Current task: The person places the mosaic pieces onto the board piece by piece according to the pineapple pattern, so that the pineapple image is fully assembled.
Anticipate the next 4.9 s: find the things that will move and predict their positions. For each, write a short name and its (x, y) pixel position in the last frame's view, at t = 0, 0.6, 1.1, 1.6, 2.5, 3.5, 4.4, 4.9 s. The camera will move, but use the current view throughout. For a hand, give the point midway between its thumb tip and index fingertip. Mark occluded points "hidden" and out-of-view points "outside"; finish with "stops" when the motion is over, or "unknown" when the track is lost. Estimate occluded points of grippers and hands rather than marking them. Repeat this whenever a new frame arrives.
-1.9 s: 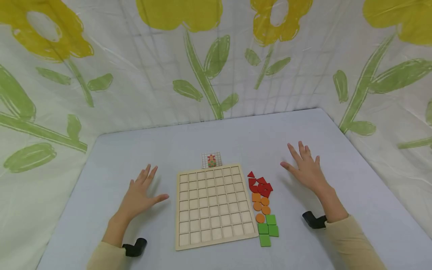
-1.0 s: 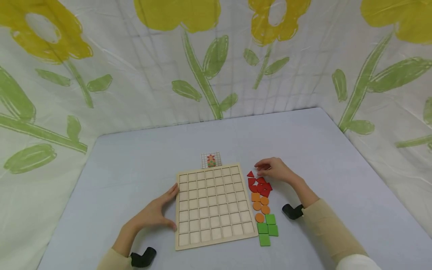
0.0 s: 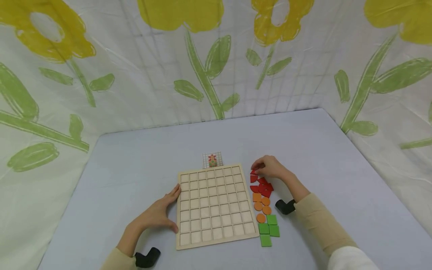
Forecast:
red triangle tile: (254, 173) (256, 170) (256, 170) (249, 172) (227, 178) (211, 183) stops
right hand: (251, 171) (253, 170) (253, 170) (246, 172) (223, 179) (207, 184) (207, 181) (222, 175)

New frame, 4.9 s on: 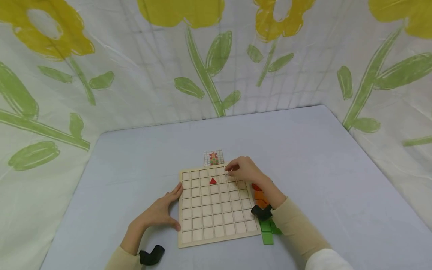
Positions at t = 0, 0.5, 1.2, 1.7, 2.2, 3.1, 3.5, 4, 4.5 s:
red quarter-circle tile: (264, 179) (264, 179) (264, 178) (264, 178) (264, 178) (247, 175) (232, 181) (213, 185) (205, 189)
right hand: (224, 173) (257, 174) (262, 177) (263, 177) (264, 175) (245, 174) (230, 179) (211, 184) (202, 188)

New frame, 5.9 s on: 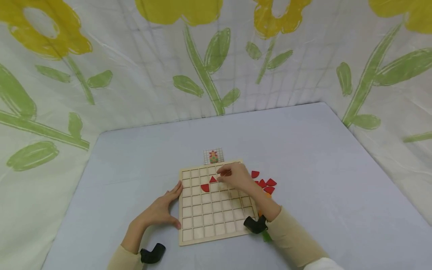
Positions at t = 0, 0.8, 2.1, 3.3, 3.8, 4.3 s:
orange square tile: (258, 193) (258, 193) (258, 190) (229, 187) (216, 187) (214, 187)
right hand: (215, 177) (256, 190) (254, 193) (224, 188) (212, 189) (210, 189)

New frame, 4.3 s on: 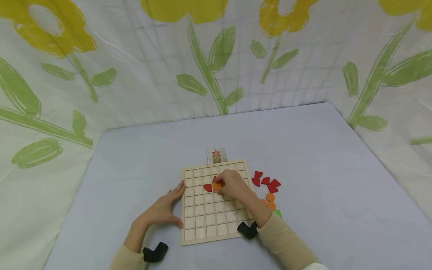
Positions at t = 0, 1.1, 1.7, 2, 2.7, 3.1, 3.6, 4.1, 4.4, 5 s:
red quarter-circle tile: (258, 174) (258, 174) (258, 174) (258, 174) (256, 172) (256, 173) (257, 170) (256, 171) (248, 173) (228, 184)
right hand: (213, 189) (213, 188) (243, 169) (260, 169) (254, 169) (252, 169) (253, 171) (252, 171) (244, 174) (223, 186)

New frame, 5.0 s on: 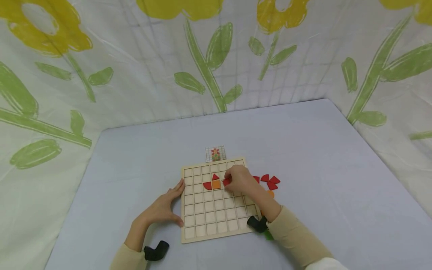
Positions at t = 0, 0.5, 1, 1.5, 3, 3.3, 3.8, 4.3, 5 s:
red quarter-circle tile: (257, 179) (257, 179) (257, 179) (257, 179) (257, 179) (256, 180) (256, 180) (248, 179) (209, 195)
right hand: (222, 185) (220, 184) (222, 183) (213, 175) (257, 170) (253, 180) (252, 181) (244, 180) (206, 199)

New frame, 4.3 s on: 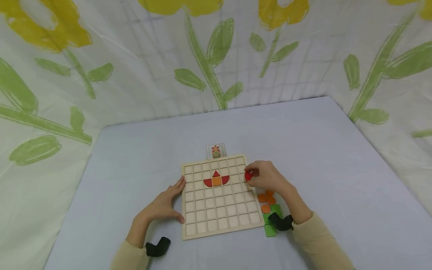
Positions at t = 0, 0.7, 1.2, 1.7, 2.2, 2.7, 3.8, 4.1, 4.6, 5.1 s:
red quarter-circle tile: (248, 176) (209, 192) stops
orange circle tile: (262, 197) (262, 197) (262, 197) (262, 197) (262, 197) (262, 198) (256, 189) (246, 190) (226, 192) (219, 191)
right hand: (244, 178) (206, 196) (205, 193) (206, 193) (226, 188) (256, 195) (252, 190) (242, 191) (222, 192) (215, 192)

